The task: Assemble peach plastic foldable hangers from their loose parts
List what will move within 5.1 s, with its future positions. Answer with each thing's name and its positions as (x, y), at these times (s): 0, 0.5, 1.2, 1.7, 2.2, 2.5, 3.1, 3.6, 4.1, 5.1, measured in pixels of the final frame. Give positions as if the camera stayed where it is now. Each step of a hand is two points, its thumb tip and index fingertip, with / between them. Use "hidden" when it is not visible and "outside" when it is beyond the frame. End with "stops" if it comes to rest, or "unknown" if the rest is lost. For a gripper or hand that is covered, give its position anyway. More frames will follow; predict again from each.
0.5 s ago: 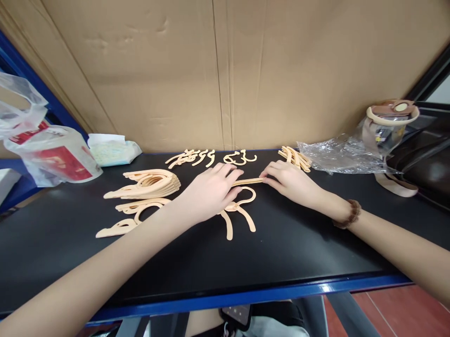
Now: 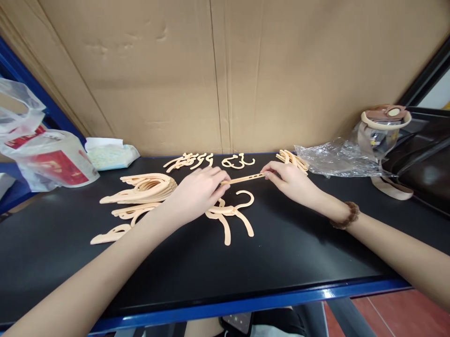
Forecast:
peach hanger body with hook: (232, 209) (233, 207) (217, 171) (220, 174) (225, 178) (226, 179) (230, 185) (237, 195) (235, 193) (239, 198)
peach slotted hanger arm: (243, 179) (248, 183) (252, 175) (250, 182) (246, 191) (247, 189) (249, 189) (250, 194) stops
left hand: (229, 185)/(228, 185) (235, 212)/(230, 212) (226, 178)/(219, 177) (236, 180)/(229, 188) (241, 183)/(230, 193) (241, 183)/(234, 194) (239, 190)/(237, 203) (243, 200)/(240, 215) (241, 197)/(230, 211) (245, 199)/(251, 213)
right hand: (267, 173)/(264, 176) (267, 173)/(264, 177) (271, 165)/(265, 168) (266, 170)/(258, 174) (247, 194)/(244, 193) (247, 193)/(243, 193) (250, 192)/(246, 190) (253, 192)/(254, 192) stops

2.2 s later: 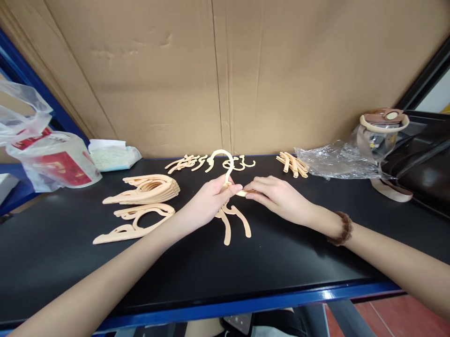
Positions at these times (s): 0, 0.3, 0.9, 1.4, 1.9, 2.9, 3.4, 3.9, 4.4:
peach hanger body with hook: (227, 180) (228, 181) (232, 186) (239, 196) (237, 194) (241, 199) (240, 197) stops
left hand: (242, 185)/(231, 195) (242, 185)/(236, 196) (240, 192)/(239, 205) (245, 202)/(242, 217) (243, 199)/(232, 212) (246, 200)/(252, 214) (247, 200)/(252, 213) (248, 200)/(250, 215) (247, 199)/(236, 217)
right hand: (248, 196)/(245, 195) (249, 194)/(245, 195) (251, 194)/(248, 192) (255, 194)/(255, 194) (253, 195)/(253, 193) (256, 196)/(256, 194) (257, 192)/(258, 190) (257, 193)/(257, 190) (256, 198)/(256, 193)

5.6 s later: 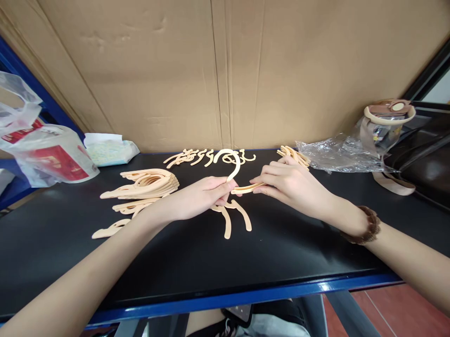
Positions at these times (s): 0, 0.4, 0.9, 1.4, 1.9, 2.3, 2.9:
peach hanger body with hook: (230, 178) (233, 187) (233, 190) (236, 193) stops
left hand: (242, 183)/(227, 200) (245, 192)/(235, 213) (243, 194)/(243, 213) (244, 194)/(243, 216) (248, 200)/(236, 215) (246, 200)/(240, 220) (251, 203)/(236, 218)

